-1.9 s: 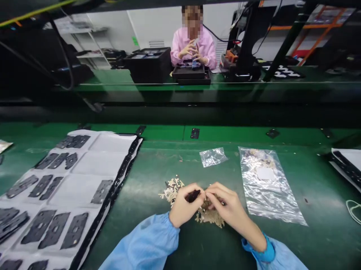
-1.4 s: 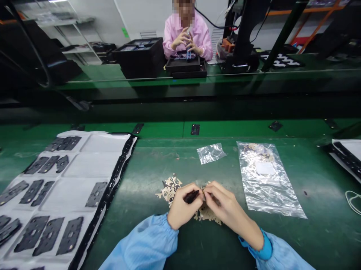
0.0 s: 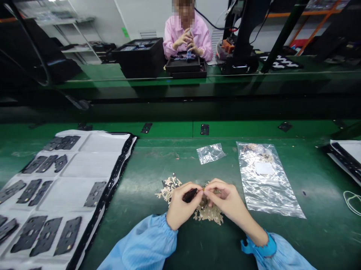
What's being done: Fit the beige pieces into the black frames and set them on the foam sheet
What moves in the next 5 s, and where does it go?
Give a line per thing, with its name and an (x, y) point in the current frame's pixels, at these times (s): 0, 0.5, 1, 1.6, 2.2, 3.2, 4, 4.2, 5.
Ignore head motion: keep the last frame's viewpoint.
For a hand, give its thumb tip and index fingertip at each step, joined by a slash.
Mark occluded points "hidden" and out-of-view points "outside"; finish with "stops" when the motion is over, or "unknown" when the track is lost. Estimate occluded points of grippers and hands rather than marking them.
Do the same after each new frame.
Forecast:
black plastic frame: (190, 195) (189, 195) (185, 190) (190, 200) (184, 191) (180, 188) (188, 177) stops
small beige-backed piece: (204, 190) (203, 190) (213, 179) (207, 185) (202, 185) (208, 183) (196, 185) stops
left hand: (202, 192)/(204, 194) (200, 192)/(203, 194) (194, 191)/(199, 191) (200, 193)/(205, 191) (198, 187)/(202, 185) (187, 184)/(185, 184) (189, 180)/(189, 171) stops
right hand: (205, 191)/(203, 194) (204, 191)/(203, 194) (214, 181)/(214, 184) (209, 185)/(209, 187) (206, 187)/(203, 188) (211, 183)/(209, 185) (209, 183)/(198, 185) stops

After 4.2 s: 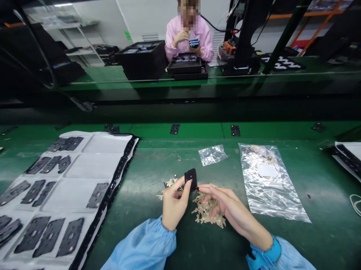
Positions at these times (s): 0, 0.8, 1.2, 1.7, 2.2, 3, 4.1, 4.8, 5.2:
black plastic frame: (191, 179) (191, 180) (191, 180) (194, 184) (196, 186) (198, 188) (201, 193) (207, 199) (203, 159)
left hand: (191, 182)/(192, 175) (192, 183)/(191, 173) (192, 183)/(191, 173) (194, 184)/(195, 176) (196, 186)/(198, 179) (198, 188)/(200, 182) (200, 196)/(205, 196) (207, 204)/(214, 190) (204, 158)/(201, 152)
right hand: (211, 186)/(200, 189) (211, 187)/(200, 189) (211, 186)/(201, 189) (208, 191)/(204, 192) (202, 196)/(205, 195) (206, 198)/(203, 195) (213, 195)/(202, 197) (214, 195)/(206, 196) (221, 194)/(211, 178)

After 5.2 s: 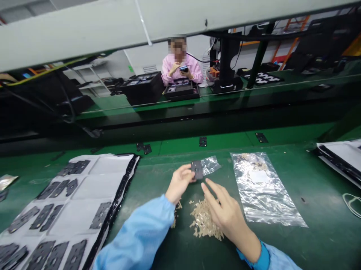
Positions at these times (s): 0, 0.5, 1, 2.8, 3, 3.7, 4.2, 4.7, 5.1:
black plastic frame: (197, 170) (225, 141) stops
black plastic frame: (261, 137) (261, 137) (208, 154) hidden hidden hidden (192, 195) (191, 204) (194, 208)
left hand: (196, 169)/(194, 164) (206, 135)/(203, 134) (206, 151)/(210, 152) (167, 198)/(162, 197) (163, 201)/(160, 197) unknown
right hand: (212, 201)/(202, 187) (215, 199)/(206, 187) (222, 185)/(216, 183) unknown

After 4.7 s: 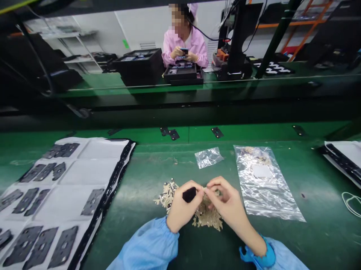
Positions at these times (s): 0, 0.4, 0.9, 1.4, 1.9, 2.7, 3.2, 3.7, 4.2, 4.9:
black plastic frame: (189, 194) (191, 198) (190, 197) (184, 188) (191, 193) (167, 126) outside (35, 205) (193, 203) (182, 193)
black plastic frame: (165, 131) (165, 131) (165, 131) (165, 131) (165, 131) (177, 129) (35, 180) (56, 211) (74, 200) (74, 200)
small beige-backed piece: (204, 190) (204, 191) (204, 192) (204, 193) (206, 188) (213, 183) (208, 186) (205, 191) (205, 193) (209, 189)
left hand: (203, 191)/(204, 196) (201, 195)/(204, 199) (201, 196)/(204, 200) (197, 187)/(197, 186) (204, 189)/(205, 189) (176, 125)/(175, 126) (40, 172)/(44, 165) (62, 193)/(62, 192) (202, 195)/(206, 199) (191, 190)/(195, 194)
right hand: (207, 191)/(207, 191) (207, 194)/(202, 197) (207, 192)/(204, 197) (215, 195)/(204, 198) (208, 187)/(208, 189) (216, 183)/(216, 185) (213, 190)/(212, 184) (207, 193)/(207, 189) (208, 195)/(207, 197) (212, 187)/(211, 189)

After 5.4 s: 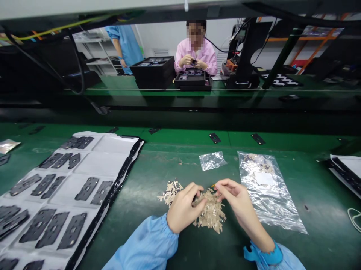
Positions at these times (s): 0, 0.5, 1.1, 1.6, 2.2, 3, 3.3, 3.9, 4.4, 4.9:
black plastic frame: (195, 198) (196, 205) (193, 202) (191, 201) (187, 180) (190, 183) (190, 183) (190, 184) (192, 186) (195, 189)
small beige-backed piece: (213, 187) (209, 190) (206, 186) (208, 192) (199, 189) (198, 189) (198, 189) (198, 190) (202, 193) hidden
left hand: (203, 199)/(205, 194) (205, 199)/(211, 195) (201, 194)/(208, 186) (205, 192)/(208, 196) (187, 178)/(185, 173) (191, 180)/(188, 174) (191, 180)/(188, 174) (190, 181)/(188, 173) (193, 182)/(191, 175) (195, 184)/(194, 176)
right hand: (216, 185)/(216, 187) (210, 191)/(210, 194) (210, 193)/(207, 182) (210, 193)/(209, 196) (212, 189)/(202, 191) (210, 187)/(200, 189) (211, 187)/(200, 188) (210, 186)/(200, 188) (211, 187)/(203, 189) (204, 195)/(204, 195)

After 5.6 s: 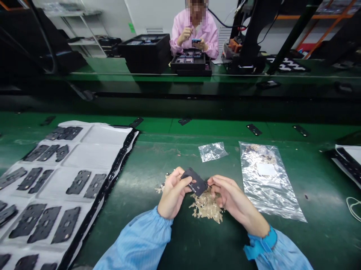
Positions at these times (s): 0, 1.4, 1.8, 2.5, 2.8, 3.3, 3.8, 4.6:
black plastic frame: (195, 181) (202, 183) (199, 179) (200, 187) (201, 186) (203, 186) (203, 194) (249, 125)
left hand: (192, 177)/(186, 179) (199, 187)/(192, 195) (196, 182)/(189, 187) (200, 185)/(203, 185) (200, 187)/(204, 188) (202, 190)/(207, 189) (200, 190)/(205, 181) (163, 128)/(162, 126)
right hand: (214, 178)/(210, 183) (214, 178)/(213, 182) (214, 180)/(212, 180) (209, 187)/(204, 190) (215, 190)/(204, 188) (218, 194)/(204, 186) (211, 189)/(204, 188) (253, 129)/(248, 131)

